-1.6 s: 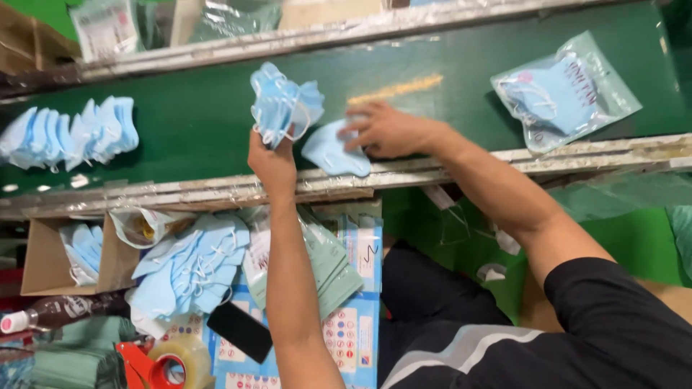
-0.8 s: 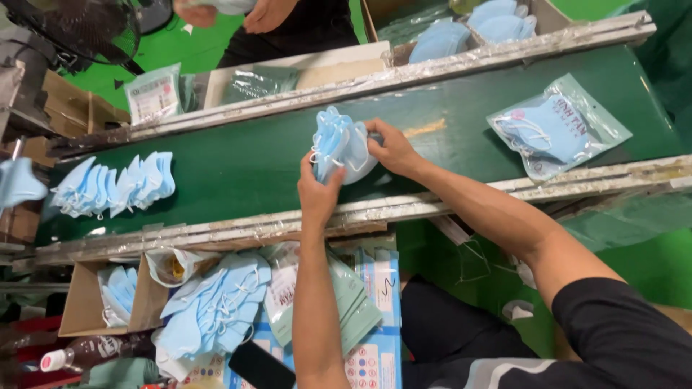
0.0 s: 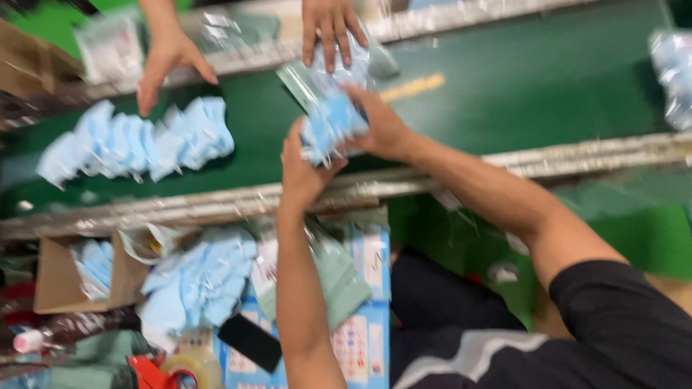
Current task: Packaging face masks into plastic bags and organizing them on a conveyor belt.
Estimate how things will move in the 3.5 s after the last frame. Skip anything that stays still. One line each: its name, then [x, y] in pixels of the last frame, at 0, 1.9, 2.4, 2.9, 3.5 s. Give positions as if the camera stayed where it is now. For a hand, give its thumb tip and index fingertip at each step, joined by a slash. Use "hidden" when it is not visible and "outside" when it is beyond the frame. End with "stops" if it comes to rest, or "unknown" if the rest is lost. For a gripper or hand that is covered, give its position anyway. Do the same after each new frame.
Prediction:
stack of blue face masks: [332, 128] hidden hidden hidden [367, 370]
right hand: [343, 147]/[344, 85] [446, 281]/[441, 250] outside [391, 359]/[365, 344] [376, 362]/[341, 348]

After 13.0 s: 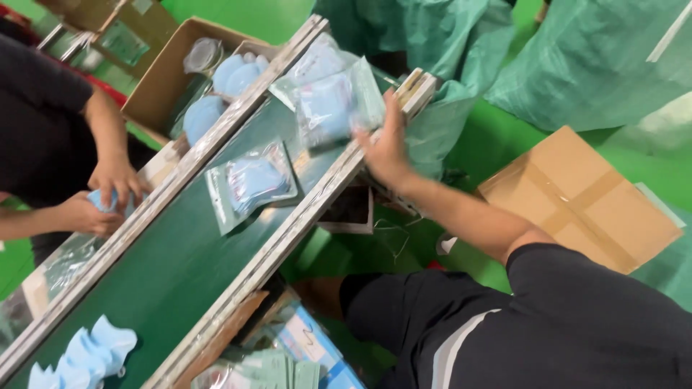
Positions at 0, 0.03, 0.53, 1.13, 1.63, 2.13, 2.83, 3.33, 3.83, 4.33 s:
stack of blue face masks: [327, 108] [313, 115] [313, 115] [313, 115] [313, 115] [313, 115] hidden hidden hidden hidden
clear and green plastic mask bag: [337, 105] [324, 112] [324, 112] [324, 112] [324, 112] [324, 112] hidden hidden hidden hidden
sealed pack of blue masks: [251, 186] [251, 186] [244, 176] [256, 159] [269, 141] [269, 141] hidden hidden hidden hidden
stack of blue face masks: [95, 351] [95, 351] [95, 351] [93, 388] [243, 214] [208, 229] [197, 254] [200, 294] outside outside
right hand: [356, 130]/[383, 95] [348, 147]/[373, 107] [246, 215]/[239, 211] [350, 127]/[341, 118] [276, 182]/[263, 169] [178, 221]/[181, 213] [234, 273]/[170, 226] [223, 293]/[187, 285] outside outside

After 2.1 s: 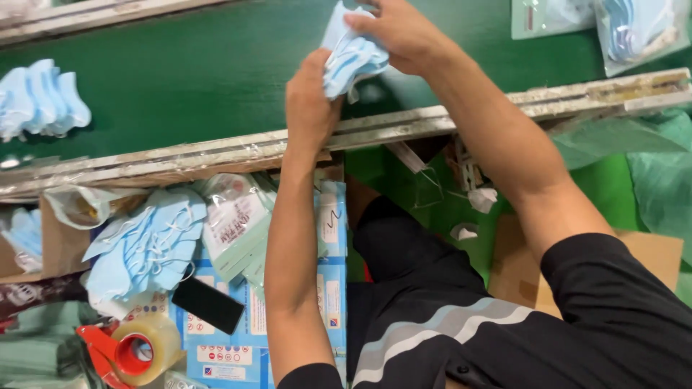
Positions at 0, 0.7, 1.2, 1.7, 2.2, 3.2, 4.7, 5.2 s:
stack of blue face masks: [353, 52] [324, 67] [306, 110] [284, 270] [284, 287] outside hidden hidden
left hand: [353, 93]/[327, 46] [320, 87]/[273, 46] [310, 128]/[284, 105] [270, 275]/[282, 244] [270, 291]/[287, 261] outside unknown
right hand: [351, 16]/[345, 9] [343, 117]/[331, 13] [333, 130]/[316, 92] [327, 331]/[286, 311] [319, 354]/[293, 337] outside unknown

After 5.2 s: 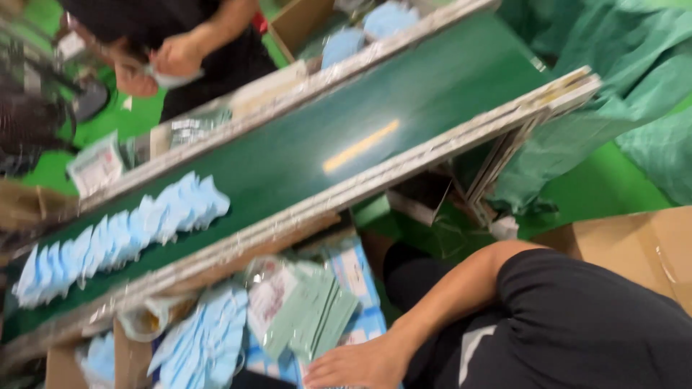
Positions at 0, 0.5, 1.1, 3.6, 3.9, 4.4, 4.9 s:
stack of blue face masks: hidden hidden [259, 371] [334, 349] [347, 360] [340, 316] [322, 342]
clear and green plastic mask bag: [279, 303] [279, 303] [279, 303] [299, 323] [315, 331] [331, 299] [319, 353]
right hand: outside/[319, 386] outside [289, 264]/[275, 257] [326, 343]/[300, 332] [330, 346]/[307, 320] [348, 335]/[336, 314] outside/[362, 376]

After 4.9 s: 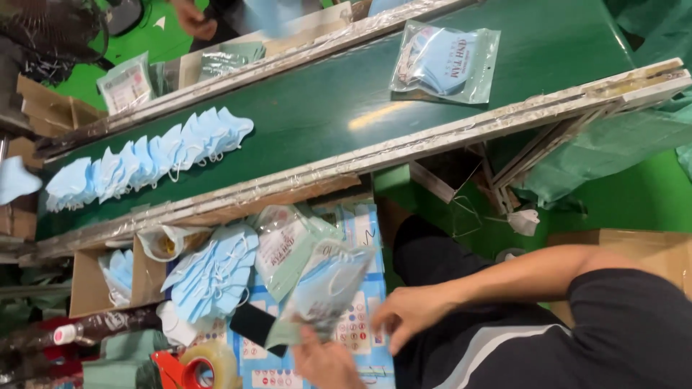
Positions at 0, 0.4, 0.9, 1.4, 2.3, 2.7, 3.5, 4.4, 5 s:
stack of blue face masks: [330, 283] hidden hidden hidden hidden hidden hidden [508, 36] [508, 36]
clear and green plastic mask bag: [324, 292] [379, 282] [367, 274] [369, 263] [348, 297] [332, 280] hidden [505, 20] [505, 20]
stack of blue face masks: [218, 132] [218, 132] [218, 132] [218, 132] [218, 132] [218, 132] [276, 100] [309, 83] [331, 75]
left hand: [310, 325]/[314, 313] [377, 284]/[357, 271] [353, 288]/[347, 283] [355, 288]/[347, 279] [345, 316]/[336, 305] [333, 304]/[326, 300] [319, 112]/[287, 113] [321, 122]/[309, 102] [342, 125]/[331, 103]
right hand: [385, 342]/[363, 322] [377, 272]/[372, 258] [362, 282]/[359, 275] [365, 284]/[359, 275] [363, 296]/[355, 290] [373, 262]/[358, 258] unknown

